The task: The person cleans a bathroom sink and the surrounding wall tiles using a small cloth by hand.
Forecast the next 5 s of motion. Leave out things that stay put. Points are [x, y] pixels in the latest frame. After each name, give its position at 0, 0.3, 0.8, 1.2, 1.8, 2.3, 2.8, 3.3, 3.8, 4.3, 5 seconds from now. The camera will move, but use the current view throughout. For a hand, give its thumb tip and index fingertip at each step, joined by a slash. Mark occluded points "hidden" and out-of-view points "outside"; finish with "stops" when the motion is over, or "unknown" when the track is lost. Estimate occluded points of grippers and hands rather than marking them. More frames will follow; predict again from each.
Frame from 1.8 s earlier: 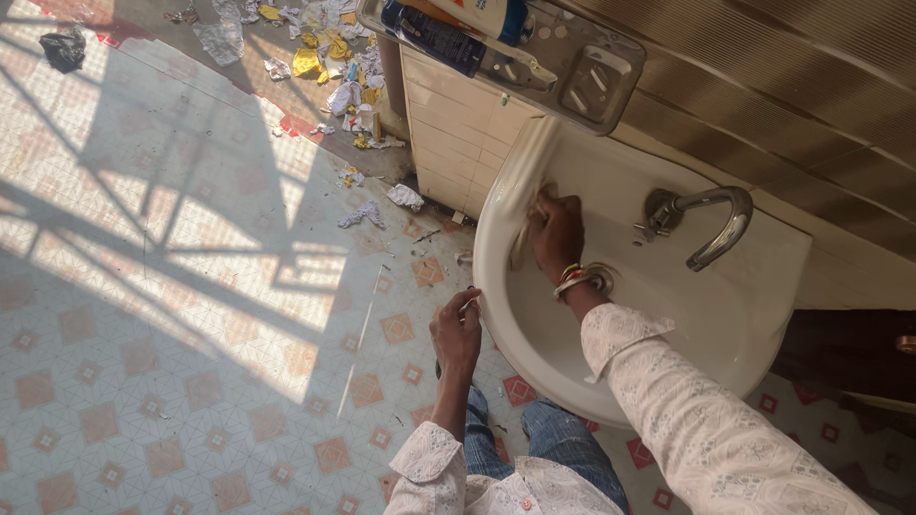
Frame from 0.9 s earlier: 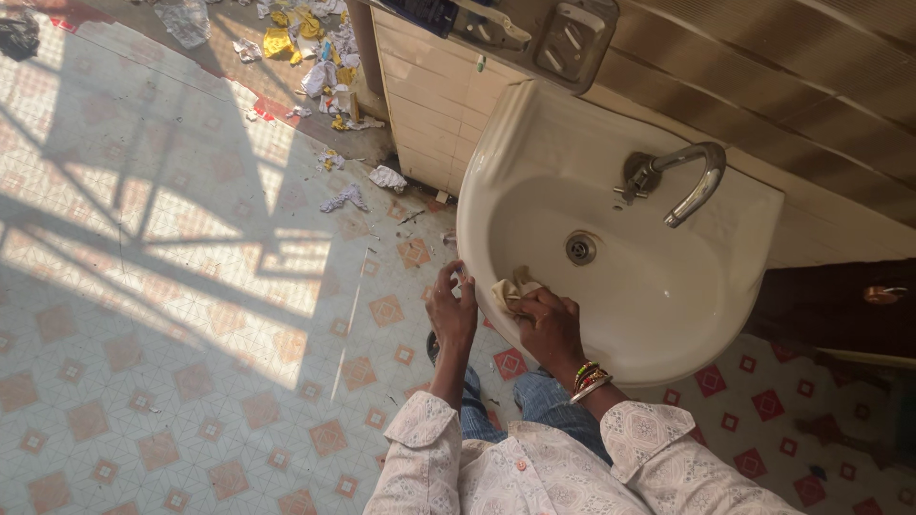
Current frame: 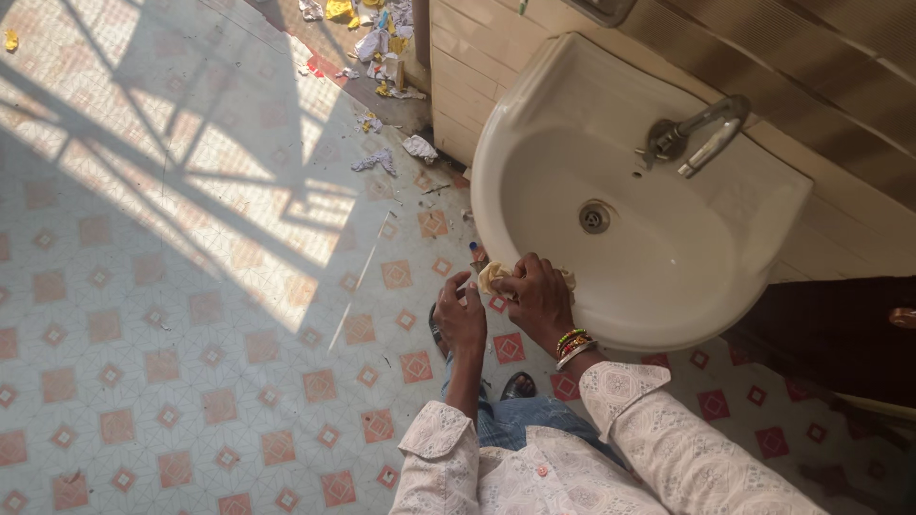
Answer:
small beige cloth: [512, 279] [583, 318] [684, 319] [624, 325] [609, 316] [620, 308] [638, 299] [575, 301] [600, 300] [646, 289] [653, 237]
left hand: [471, 285]/[467, 275] [522, 326]/[517, 313] [543, 340]/[540, 326] [559, 340]/[558, 327] [565, 306]/[569, 299] [531, 286]/[539, 281] [529, 287]/[540, 279] [534, 308]/[543, 280] [537, 292]/[534, 288] [549, 298]/[543, 293] [582, 310]/[578, 308]
right hand: [511, 299]/[498, 290] [573, 339]/[557, 330] [643, 331]/[647, 318] [610, 335]/[608, 318] [590, 320]/[598, 301] [591, 294]/[599, 300] [617, 306]/[608, 297] [577, 309]/[570, 286] [589, 310]/[579, 299] [622, 307]/[614, 302] [638, 279]/[631, 258]

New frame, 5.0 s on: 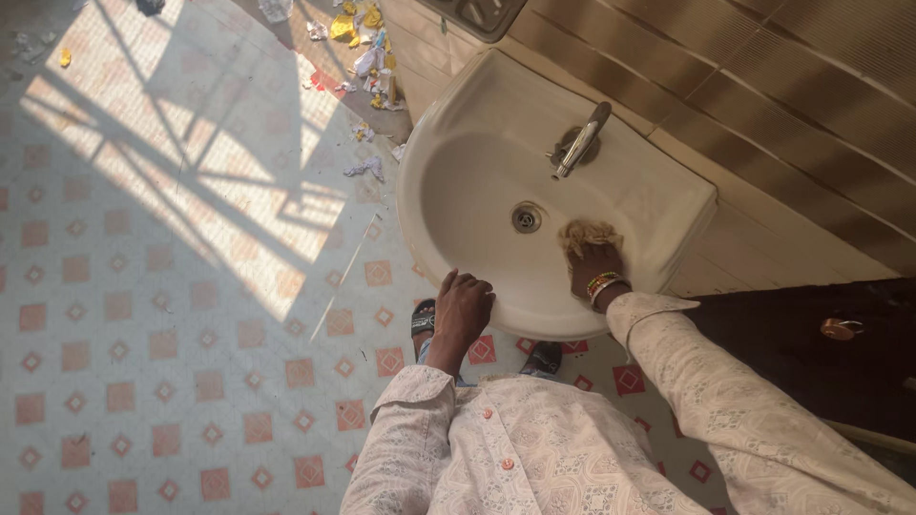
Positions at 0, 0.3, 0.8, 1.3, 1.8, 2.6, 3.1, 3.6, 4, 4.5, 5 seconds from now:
small beige cloth: [587, 236] [500, 289] [618, 279] [613, 280] [624, 292] [685, 284] [681, 252] [678, 238] [672, 235] [675, 219] [679, 212]
left hand: [489, 295]/[488, 293] [491, 291]/[491, 290] [565, 323]/[567, 313] [576, 315]/[572, 306] [633, 337]/[649, 289] [673, 285]/[662, 274] [668, 277]/[669, 239] [655, 274]/[649, 220] [644, 279]/[639, 236] [652, 274]/[636, 218] [685, 253]/[676, 215]
right hand: [569, 276]/[568, 256] [496, 298]/[501, 297] [600, 301]/[614, 286] [619, 299]/[627, 283] [627, 306]/[626, 292] [688, 286]/[699, 267] [686, 262]/[694, 244] [687, 247]/[697, 232] [684, 243]/[696, 229] [684, 227]/[709, 201] [707, 232]/[716, 215]

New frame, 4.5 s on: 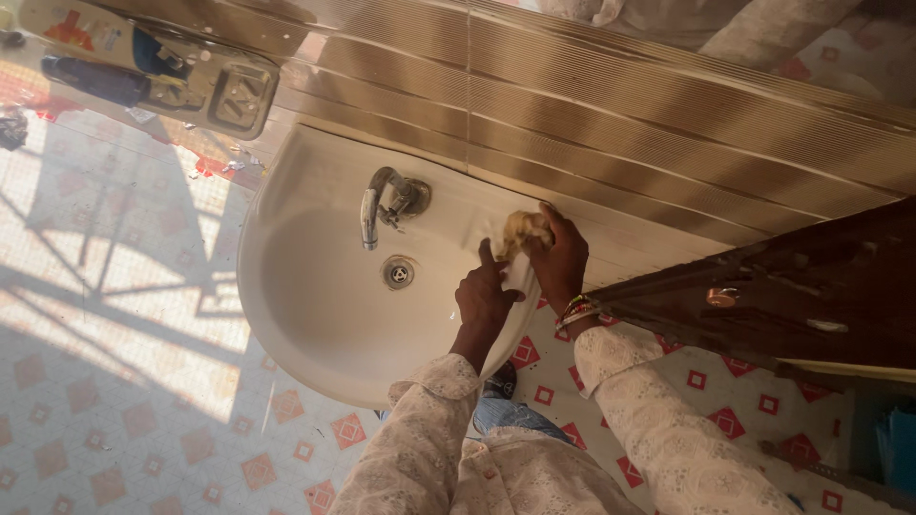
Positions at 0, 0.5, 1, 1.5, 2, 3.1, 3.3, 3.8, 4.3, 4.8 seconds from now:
small beige cloth: [522, 232] [521, 225] [488, 204] [513, 222] [490, 252] [403, 331] [354, 313] [383, 307] [360, 234] [389, 245]
left hand: [517, 293]/[485, 241] [538, 266]/[518, 230] [500, 247]/[478, 208] [515, 266]/[512, 229] [527, 315]/[506, 274] [410, 356]/[401, 337] [355, 335]/[353, 306] [281, 274]/[284, 263] [261, 268]/[263, 239] [260, 266]/[263, 237]
right hand: [533, 237]/[548, 205] [552, 239]/[557, 218] [512, 249]/[512, 221] [523, 270]/[541, 209] [510, 279]/[495, 259] [407, 322]/[413, 319] [358, 317]/[370, 313] [395, 309]/[412, 311] [352, 255]/[377, 226] [346, 251]/[382, 241]

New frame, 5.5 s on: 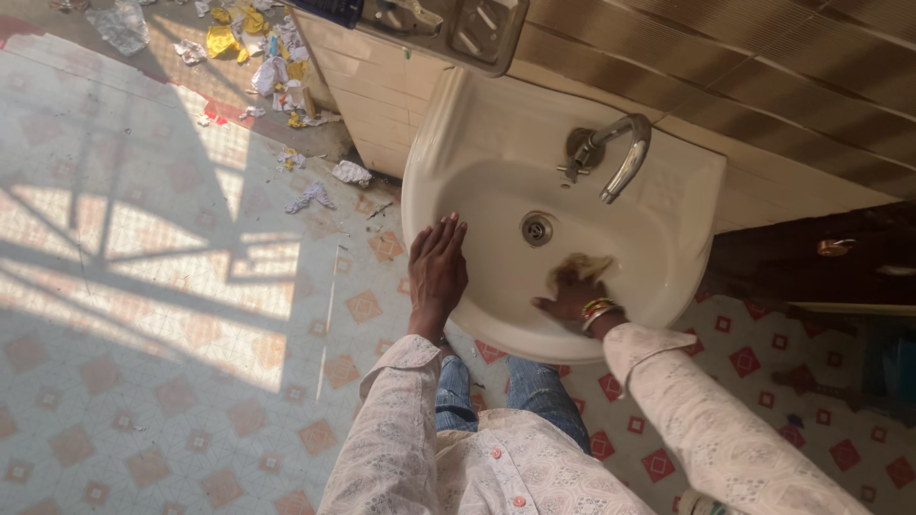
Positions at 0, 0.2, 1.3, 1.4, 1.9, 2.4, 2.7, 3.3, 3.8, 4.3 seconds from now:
small beige cloth: [581, 272] [480, 252] [478, 163] [476, 164] [453, 170] [417, 135] [445, 108] [450, 215] [442, 222] [457, 282]
left hand: [455, 254]/[462, 223] [461, 257]/[465, 221] [443, 222]/[451, 188] [442, 222]/[451, 189] [443, 218]/[447, 188] [444, 218]/[446, 188] [445, 217]/[445, 188] [431, 230]/[430, 215] [418, 273]/[423, 261] [409, 279]/[414, 265]
right hand: [536, 300]/[557, 270] [469, 274]/[463, 265] [477, 192]/[463, 161] [481, 185]/[462, 159] [457, 183]/[449, 168] [422, 161]/[421, 157] [432, 134]/[434, 126] [450, 241]/[448, 223] [433, 273]/[426, 227] [448, 301]/[462, 259]

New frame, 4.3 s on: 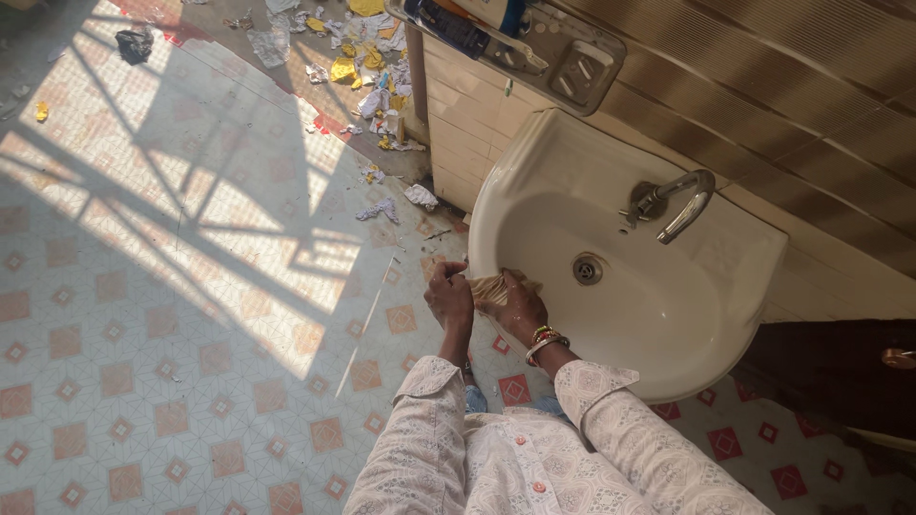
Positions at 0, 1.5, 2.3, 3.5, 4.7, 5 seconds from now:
small beige cloth: [494, 292] [514, 326] [519, 317] [526, 319] [571, 359] [639, 348]
left hand: [452, 277]/[460, 266] [476, 278]/[476, 273] [484, 283]/[479, 276] [499, 299]/[491, 287] [556, 311]/[558, 307] [585, 329]/[584, 322]
right hand: [482, 306]/[504, 272] [515, 343]/[529, 323] [514, 326]/[524, 311] [532, 335]/[539, 320] [566, 378]/[583, 349] [629, 365]/[645, 356]

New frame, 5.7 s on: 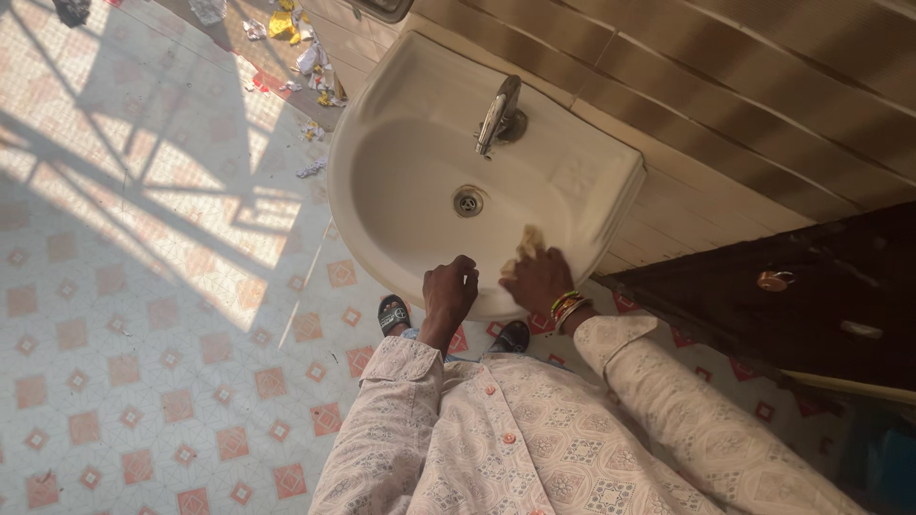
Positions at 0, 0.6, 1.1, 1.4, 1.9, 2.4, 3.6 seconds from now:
small beige cloth: [528, 250] [556, 230] [585, 212] [595, 207] [607, 199] [603, 211] [621, 196]
left hand: [472, 273]/[471, 267] [529, 261]/[532, 237] [576, 254]/[584, 217] [597, 243]/[588, 199] [615, 227]/[594, 196] [608, 235]/[596, 210] [621, 219]/[601, 208]
right hand: [501, 281]/[518, 275] [563, 265]/[551, 257] [585, 259]/[583, 242] [603, 242]/[620, 219] [614, 234]/[624, 217] [603, 249]/[619, 227] [606, 241]/[632, 208]

